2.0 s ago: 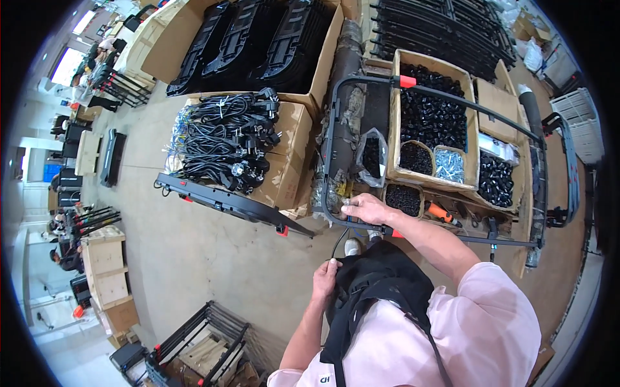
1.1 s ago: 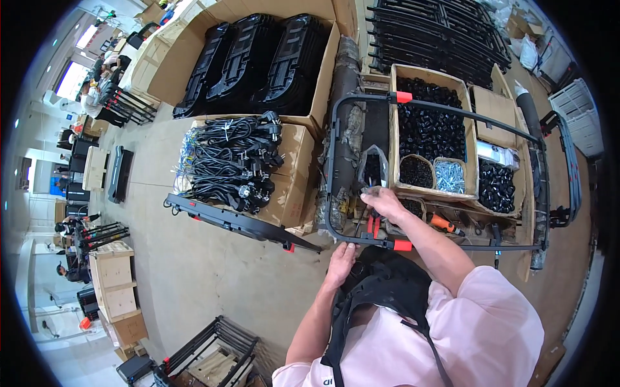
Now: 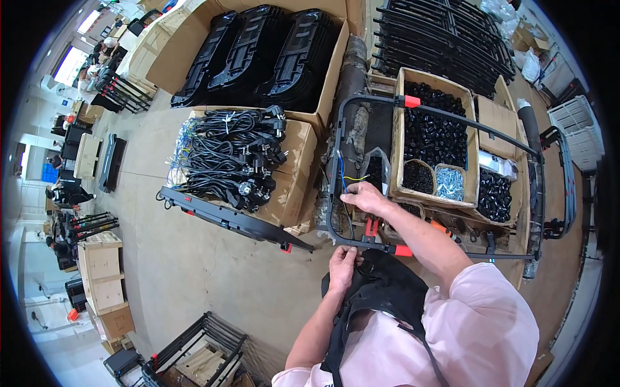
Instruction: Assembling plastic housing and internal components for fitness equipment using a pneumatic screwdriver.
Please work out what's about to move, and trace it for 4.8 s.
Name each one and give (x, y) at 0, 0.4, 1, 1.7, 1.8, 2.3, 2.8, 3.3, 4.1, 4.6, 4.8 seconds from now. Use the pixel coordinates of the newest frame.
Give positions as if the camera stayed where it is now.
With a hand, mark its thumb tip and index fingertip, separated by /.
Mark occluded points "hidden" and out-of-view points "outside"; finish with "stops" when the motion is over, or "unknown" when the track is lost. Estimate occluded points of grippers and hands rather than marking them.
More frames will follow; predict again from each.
right hand: (345, 197)/(349, 198) (380, 177)/(380, 177) (375, 175)/(376, 176) (375, 171)/(375, 168) (376, 170)/(376, 167) (366, 168)/(366, 173) (363, 171)/(365, 173) (376, 177)/(376, 177) (397, 188)/(395, 181) (376, 252)/(374, 253) (357, 241)/(353, 242)

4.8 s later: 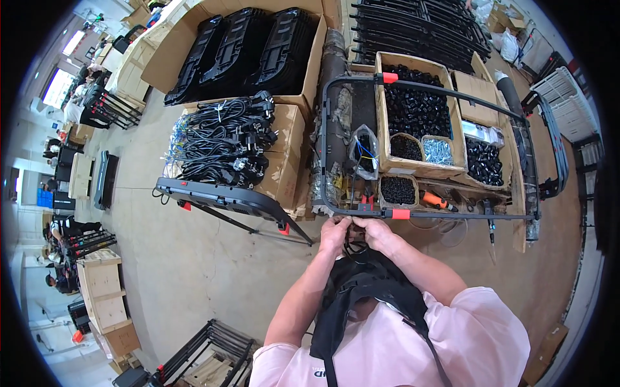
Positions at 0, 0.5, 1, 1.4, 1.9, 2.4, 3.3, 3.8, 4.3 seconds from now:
black power cord with colored wire ends: (351, 209) (352, 216) (346, 224) (349, 223) (344, 226) (343, 226) (349, 220) stops
red-handled pliers: (367, 198) (367, 198) hidden hidden hidden hidden (364, 198) (371, 239) (359, 239)
left hand: (349, 216)/(350, 219) (350, 223)/(354, 229) (349, 227)/(351, 224) (349, 227)/(352, 224) (346, 229)/(349, 229) (345, 230)/(349, 231) (345, 232)/(349, 234) (351, 222)/(356, 224) (348, 220)/(352, 224)
right hand: (355, 217)/(352, 219) (355, 223)/(351, 224) (354, 223)/(349, 219) (355, 224)/(354, 216) (349, 229)/(345, 225) (350, 226)/(347, 222) (364, 201)/(373, 199) (371, 249)/(377, 240) (365, 252)/(371, 235)

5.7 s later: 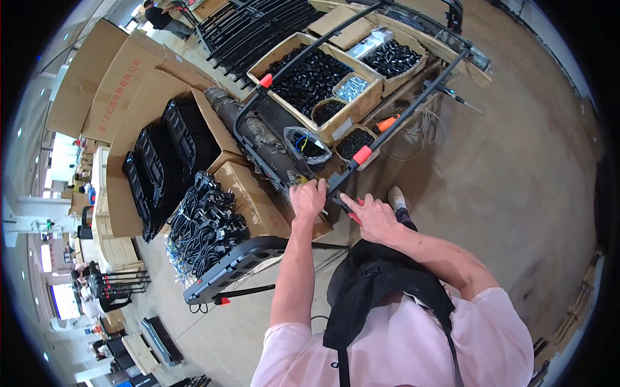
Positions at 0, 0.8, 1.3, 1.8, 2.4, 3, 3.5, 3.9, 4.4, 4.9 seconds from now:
black power cord with colored wire ends: (325, 198) (330, 198) (335, 198) (334, 199) (331, 205) (338, 195) stops
red-handled pliers: (350, 210) (342, 213) (353, 208) (367, 201) (343, 181) stops
black vented plastic cover: (139, 193) (139, 193) (139, 193) (139, 193) (139, 193) (138, 198) (136, 188) (134, 156) (274, 144) (279, 158)
left hand: (322, 181)/(316, 187) (323, 176)/(319, 187) (323, 175)/(320, 185) (321, 179)/(319, 191) (322, 185)/(318, 194) (162, 227)/(153, 230) (144, 216)/(140, 219) (146, 199)/(149, 204) (298, 191)/(286, 199) (308, 203)/(293, 205)
right hand: (365, 222)/(344, 196) (356, 224)/(344, 199) (363, 226)/(348, 197) (383, 219)/(376, 211) (347, 200)/(349, 200) (396, 178)/(396, 181) (421, 176)/(421, 177) (319, 129)/(317, 126) (290, 146)/(289, 151) (299, 164)/(300, 169)

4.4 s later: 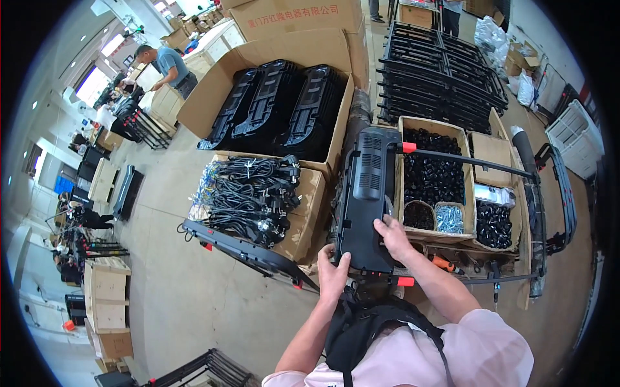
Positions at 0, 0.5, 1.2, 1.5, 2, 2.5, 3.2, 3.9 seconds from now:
black vented plastic cover: (366, 198) (357, 206) (357, 208) (356, 200) stops
orange pneumatic screwdriver: (443, 263) (443, 263) (443, 263) (443, 263) (443, 263) (445, 263) (453, 281) (494, 292)
left hand: (346, 253)/(333, 246) (342, 263)/(331, 251) (343, 253)/(335, 243) (415, 256)/(418, 252) (399, 269)/(408, 261) (400, 265)/(404, 260) (411, 255)/(408, 261) (427, 238)/(431, 242)
right hand: (376, 219)/(370, 218) (365, 228)/(362, 230) (387, 229)/(384, 229) (469, 255)/(462, 256) (434, 297)/(428, 299) (430, 257)/(427, 262) (445, 283)/(442, 279) (471, 292)/(483, 275)

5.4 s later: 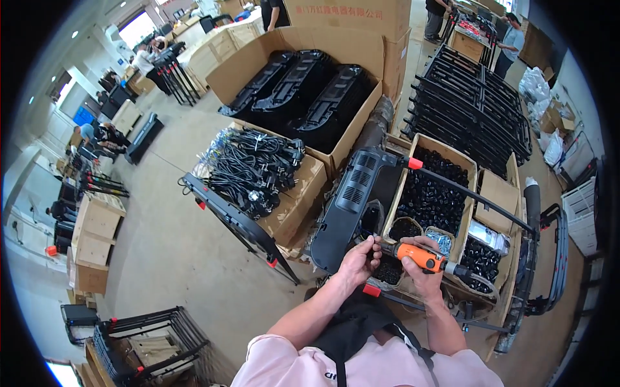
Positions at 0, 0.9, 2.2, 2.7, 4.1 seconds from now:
orange pneumatic screwdriver: (421, 257) (363, 183) (359, 185) (361, 186) (346, 189)
left hand: (369, 235)/(378, 239) (338, 213)/(335, 207) stops
right hand: (404, 261)/(416, 239) (349, 192)/(358, 174) (345, 194)/(353, 177) (347, 196)/(353, 178) (336, 200)/(338, 186)

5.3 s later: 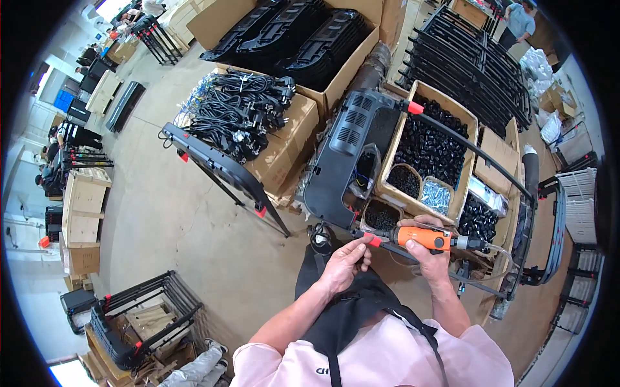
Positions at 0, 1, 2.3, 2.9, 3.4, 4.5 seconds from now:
orange pneumatic screwdriver: (424, 238) (394, 251) (380, 238) (365, 240) (367, 236) (337, 222)
left hand: (362, 244)/(371, 242) (345, 236)/(354, 238) (344, 216)/(352, 211) (321, 218)/(327, 220) (333, 229)/(341, 235) (329, 231)/(339, 235)
right hand: (410, 244)/(418, 220) (376, 258)/(385, 235) (362, 244)/(367, 222) (351, 245)/(351, 227) (353, 244)/(353, 222) (327, 231)/(325, 212)

